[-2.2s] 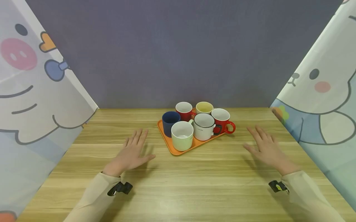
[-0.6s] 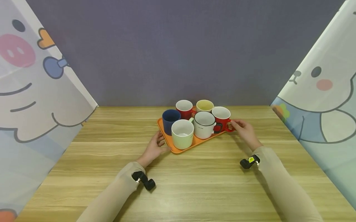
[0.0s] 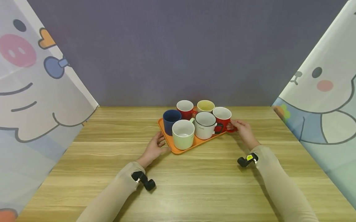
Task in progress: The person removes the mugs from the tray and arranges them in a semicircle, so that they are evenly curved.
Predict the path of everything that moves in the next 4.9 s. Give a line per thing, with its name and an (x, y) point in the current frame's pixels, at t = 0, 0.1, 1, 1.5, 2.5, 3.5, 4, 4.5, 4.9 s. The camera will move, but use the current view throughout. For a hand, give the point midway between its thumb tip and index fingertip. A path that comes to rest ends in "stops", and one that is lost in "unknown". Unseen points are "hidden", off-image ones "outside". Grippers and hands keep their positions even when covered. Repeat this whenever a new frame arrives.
large red mug: (222, 118) (222, 118) (227, 116) (235, 117) (240, 126) (239, 130) stops
right hand: (231, 122) (232, 122) (241, 119) (250, 121) (258, 131) (257, 135) unknown

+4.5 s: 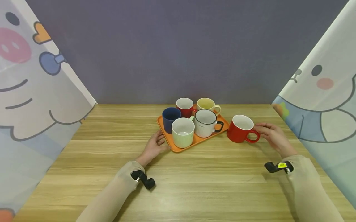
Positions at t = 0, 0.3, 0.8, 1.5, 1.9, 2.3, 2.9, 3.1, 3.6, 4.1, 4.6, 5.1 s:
white mug with black rim: (205, 123) (205, 123) (205, 123) (205, 123) (205, 123) (205, 123) (205, 124) (205, 124) (205, 124) (207, 121) (211, 115) (219, 109)
right hand: (260, 127) (260, 120) (248, 117) (222, 116) (219, 118) (219, 122) (216, 127) (216, 127) (216, 125) (219, 124) (226, 118) (234, 112)

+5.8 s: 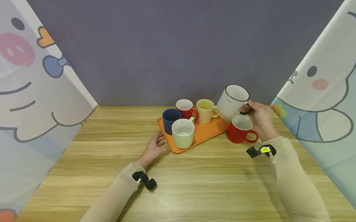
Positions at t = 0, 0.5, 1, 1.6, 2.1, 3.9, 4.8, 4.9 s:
white mug with black rim: (233, 101) (243, 99) (248, 101) (250, 107) (249, 112) (248, 116) stops
right hand: (250, 103) (259, 101) (264, 104) (266, 109) (262, 116) (259, 121) (273, 113) (271, 112)

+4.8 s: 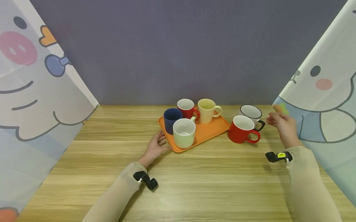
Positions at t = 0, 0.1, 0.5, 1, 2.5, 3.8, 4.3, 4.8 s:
right hand: (275, 113) (273, 112) (255, 110) (230, 111) (194, 114) (197, 124) (200, 132) (199, 133)

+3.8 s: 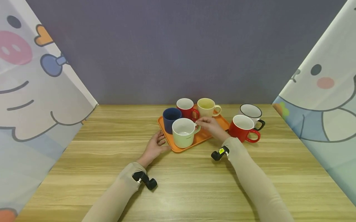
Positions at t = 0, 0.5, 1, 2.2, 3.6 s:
pale green mug: (184, 133) (184, 133) (184, 133) (196, 122) (234, 102)
right hand: (196, 124) (199, 132) (199, 133) (214, 123) (255, 104)

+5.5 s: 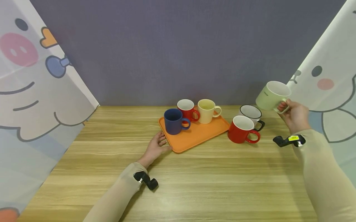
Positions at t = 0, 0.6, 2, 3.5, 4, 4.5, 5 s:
pale green mug: (273, 96) (273, 104) (269, 116) stops
right hand: (291, 99) (289, 107) (281, 119) unknown

